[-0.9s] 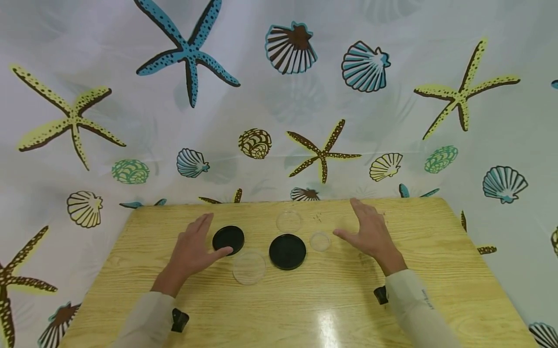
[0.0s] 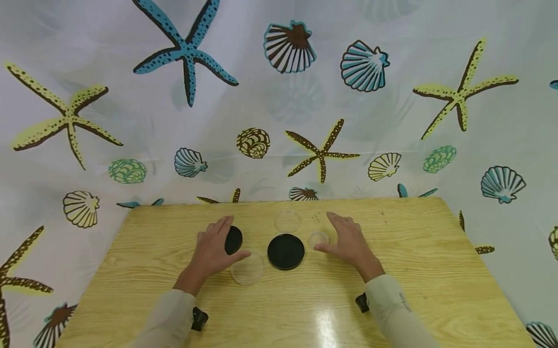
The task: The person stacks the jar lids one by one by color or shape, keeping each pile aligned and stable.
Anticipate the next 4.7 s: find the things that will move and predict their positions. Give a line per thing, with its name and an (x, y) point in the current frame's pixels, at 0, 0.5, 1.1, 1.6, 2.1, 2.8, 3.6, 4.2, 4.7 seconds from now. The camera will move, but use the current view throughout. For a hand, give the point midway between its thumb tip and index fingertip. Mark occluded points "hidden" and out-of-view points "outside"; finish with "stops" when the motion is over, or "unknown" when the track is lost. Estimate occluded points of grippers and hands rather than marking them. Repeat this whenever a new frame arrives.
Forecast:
large black jar lid: (286, 251) (286, 251) (286, 251) (286, 251) (286, 251) (286, 251) (285, 251) (286, 259) (286, 268)
left hand: (232, 227) (242, 231) (251, 236) (259, 243) (261, 245) (262, 246) (261, 246) (262, 254) (262, 264)
right hand: (303, 223) (293, 228) (286, 236) (282, 241) (281, 243) (279, 245) (280, 245) (281, 251) (281, 260)

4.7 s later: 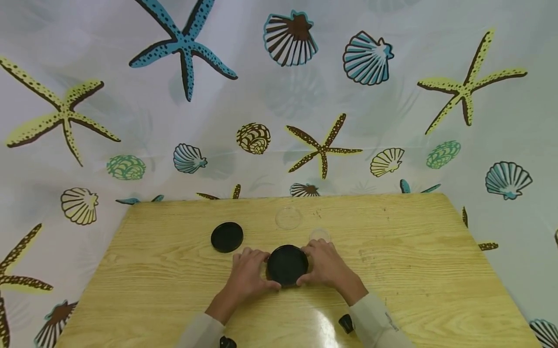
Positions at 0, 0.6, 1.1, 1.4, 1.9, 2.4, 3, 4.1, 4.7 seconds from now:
large black jar lid: (287, 265) (287, 275) (288, 279) (288, 280) (288, 280) (289, 280) (283, 276) stops
left hand: (262, 260) (263, 269) (263, 272) (264, 274) (264, 274) (262, 272) (255, 258) (229, 231) (217, 228)
right hand: (282, 256) (282, 265) (282, 268) (283, 271) (283, 271) (284, 267) (280, 247) (257, 221) (243, 217)

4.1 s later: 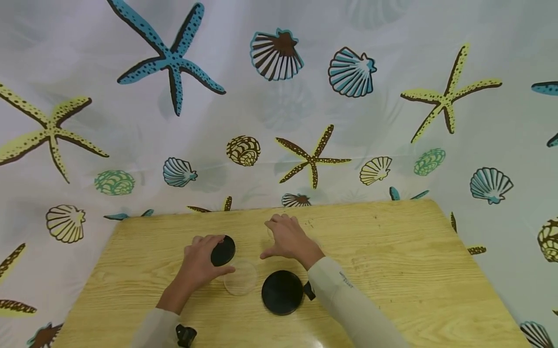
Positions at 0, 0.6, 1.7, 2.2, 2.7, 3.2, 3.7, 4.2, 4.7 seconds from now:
left hand: (221, 244) (209, 241) (202, 244) (204, 244) (204, 245) (203, 245) (204, 242) (204, 239) (207, 236)
right hand: (250, 232) (235, 229) (222, 240) (218, 243) (219, 242) (218, 243) (219, 239) (219, 234) (222, 232)

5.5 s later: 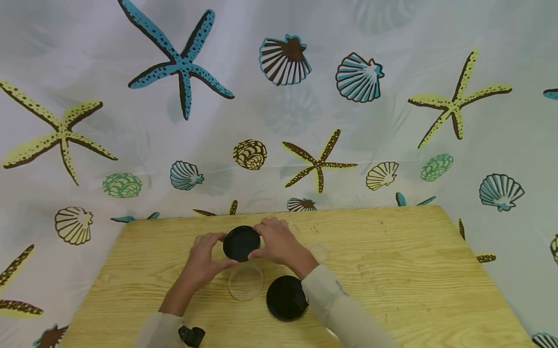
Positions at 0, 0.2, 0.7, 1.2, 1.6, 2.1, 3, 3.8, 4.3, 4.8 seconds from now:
smaller black jar lid: (242, 244) (246, 246) (257, 251) (265, 257) (272, 264) (278, 274) (286, 289) (287, 296) stops
left hand: (224, 241) (227, 243) (237, 247) (244, 252) (249, 258) (255, 267) (261, 281) (263, 288) stops
right hand: (239, 236) (243, 238) (254, 244) (262, 249) (268, 255) (273, 264) (279, 277) (281, 284) stops

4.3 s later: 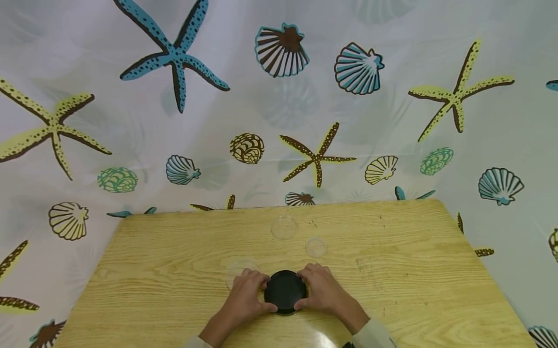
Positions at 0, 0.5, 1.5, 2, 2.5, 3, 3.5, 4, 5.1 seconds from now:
left hand: (261, 282) (261, 282) (258, 276) (249, 268) (244, 262) (236, 260) (230, 259) (226, 263) (227, 267)
right hand: (278, 280) (279, 281) (281, 271) (277, 259) (265, 251) (254, 250) (250, 252) (246, 257) (241, 264)

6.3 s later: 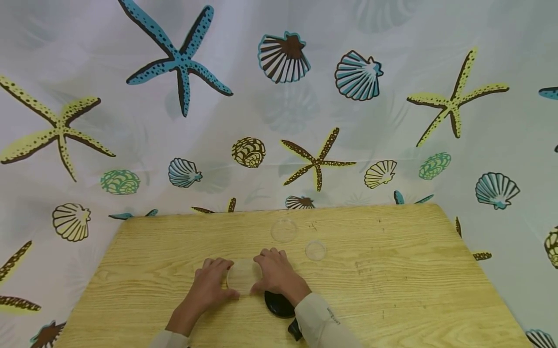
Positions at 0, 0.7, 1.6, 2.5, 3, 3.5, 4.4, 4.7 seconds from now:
large clear jar lid: (243, 276) (247, 272) (267, 267) (291, 272) (301, 274) (311, 280) (322, 286) (323, 286)
left hand: (228, 267) (232, 262) (248, 258) (270, 262) (278, 264) (286, 267) (298, 274) (299, 274)
right hand: (241, 264) (244, 259) (262, 254) (282, 261) (291, 263) (299, 266) (311, 273) (311, 274)

